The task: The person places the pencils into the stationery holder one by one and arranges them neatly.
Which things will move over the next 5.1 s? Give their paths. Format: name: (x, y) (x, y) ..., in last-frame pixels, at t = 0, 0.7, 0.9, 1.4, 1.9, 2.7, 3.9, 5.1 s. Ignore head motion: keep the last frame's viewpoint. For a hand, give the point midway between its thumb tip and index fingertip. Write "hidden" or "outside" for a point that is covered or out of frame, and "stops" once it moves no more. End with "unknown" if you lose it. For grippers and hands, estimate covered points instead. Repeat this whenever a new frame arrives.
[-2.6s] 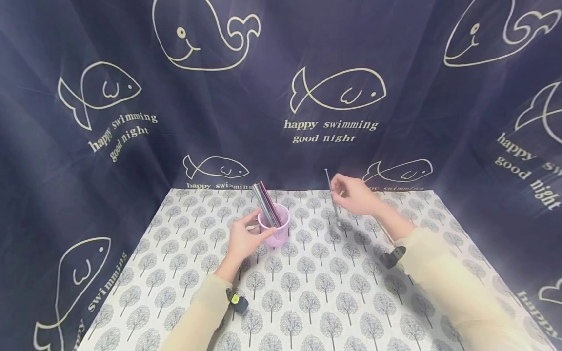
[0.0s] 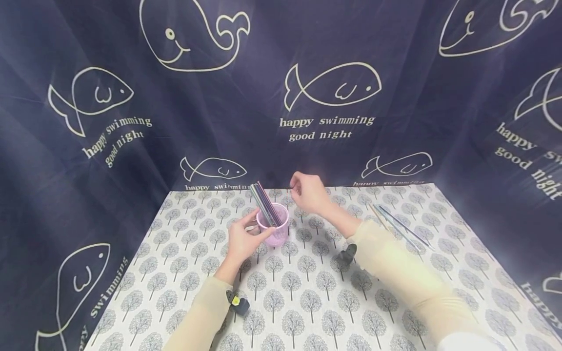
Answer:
yellow pencil: (385, 226) (385, 226) (385, 226) (385, 227) (385, 228) (364, 212) (281, 189) (269, 202)
right hand: (298, 189) (347, 176) (363, 181) (384, 205) (387, 222) (366, 204) (287, 186) (275, 203)

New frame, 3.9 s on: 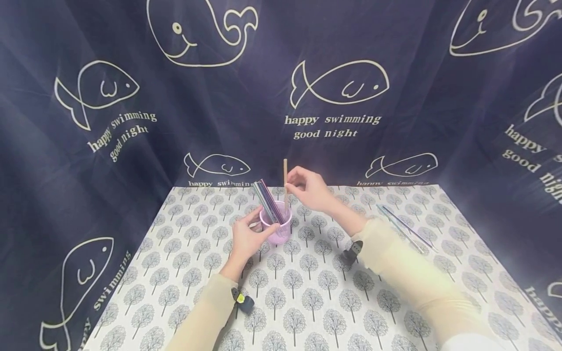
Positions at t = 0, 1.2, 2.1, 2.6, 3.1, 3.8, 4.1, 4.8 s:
yellow pencil: (285, 187) (273, 200) stops
teal pencil: (400, 228) (400, 228) (400, 228) (400, 228) (400, 228) (398, 225) (387, 214) (329, 178)
right hand: (292, 184) (279, 201) (324, 190) (381, 197) (402, 216) (401, 225) (389, 206) (337, 181)

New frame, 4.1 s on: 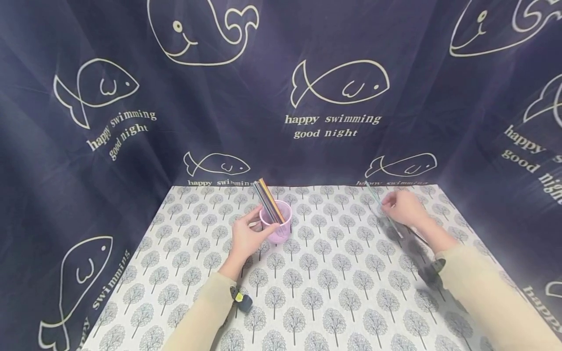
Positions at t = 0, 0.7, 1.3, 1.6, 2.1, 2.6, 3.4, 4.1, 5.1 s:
teal pencil: (386, 214) (329, 177) (292, 183) (278, 197) (272, 202) stops
right hand: (389, 206) (337, 181) (298, 187) (284, 199) (279, 209) (278, 209) (333, 184) (392, 202) (406, 222)

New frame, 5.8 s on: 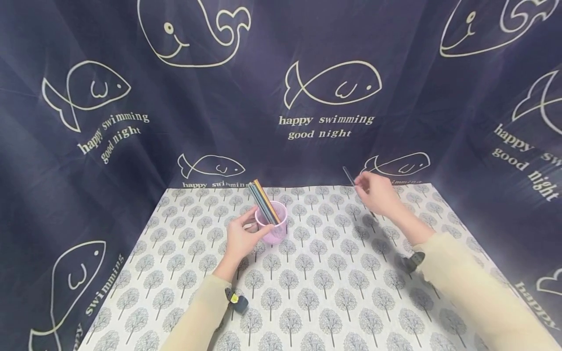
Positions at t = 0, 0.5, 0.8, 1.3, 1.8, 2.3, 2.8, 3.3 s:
dark blue pencil: (360, 193) (310, 175) (288, 181) (274, 201) (271, 199) (268, 200) (268, 203) hidden
right hand: (362, 186) (316, 172) (295, 176) (280, 198) (275, 197) (273, 197) (272, 200) (273, 203)

